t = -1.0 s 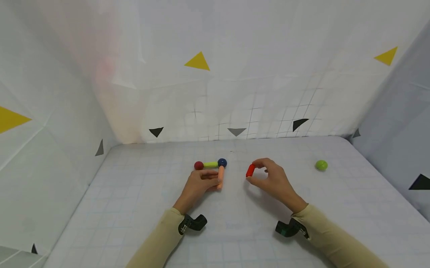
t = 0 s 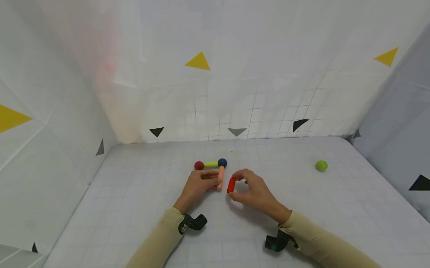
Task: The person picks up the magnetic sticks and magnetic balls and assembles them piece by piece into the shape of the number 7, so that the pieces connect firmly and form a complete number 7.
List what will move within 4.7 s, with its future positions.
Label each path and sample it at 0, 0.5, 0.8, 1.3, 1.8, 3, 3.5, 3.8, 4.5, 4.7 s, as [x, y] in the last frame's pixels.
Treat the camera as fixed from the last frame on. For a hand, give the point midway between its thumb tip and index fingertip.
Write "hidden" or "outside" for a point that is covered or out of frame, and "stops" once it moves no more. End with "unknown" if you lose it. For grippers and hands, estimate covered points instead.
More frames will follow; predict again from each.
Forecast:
short red magnetic stick: [231, 185] [226, 191] [223, 193] [218, 197] stops
left hand: [225, 176] [225, 177] [225, 177] [224, 177] [224, 177] [221, 188] [222, 191] stops
right hand: [235, 186] [231, 192] [227, 194] [223, 197] [223, 196] [220, 196] [222, 195] [233, 185] [274, 164] [286, 158]

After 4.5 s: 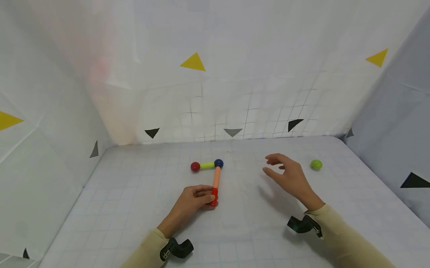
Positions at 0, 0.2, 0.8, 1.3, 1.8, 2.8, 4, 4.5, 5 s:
green magnetic ball: [316, 165] [316, 165] [316, 165] [316, 165] [314, 164] [311, 162] [309, 159] [303, 158] [299, 158]
right hand: [270, 164] [282, 158] [314, 154] [323, 158] [317, 163] [316, 163] [312, 159] [306, 158] [303, 158]

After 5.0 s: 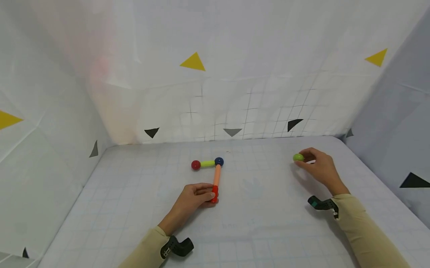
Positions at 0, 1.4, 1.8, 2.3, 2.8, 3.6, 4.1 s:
green magnetic ball: [298, 158] [281, 161] [275, 162] [272, 163] [266, 166] [256, 174] [246, 178]
right hand: [303, 158] [286, 161] [279, 163] [276, 164] [270, 167] [260, 175] [249, 179]

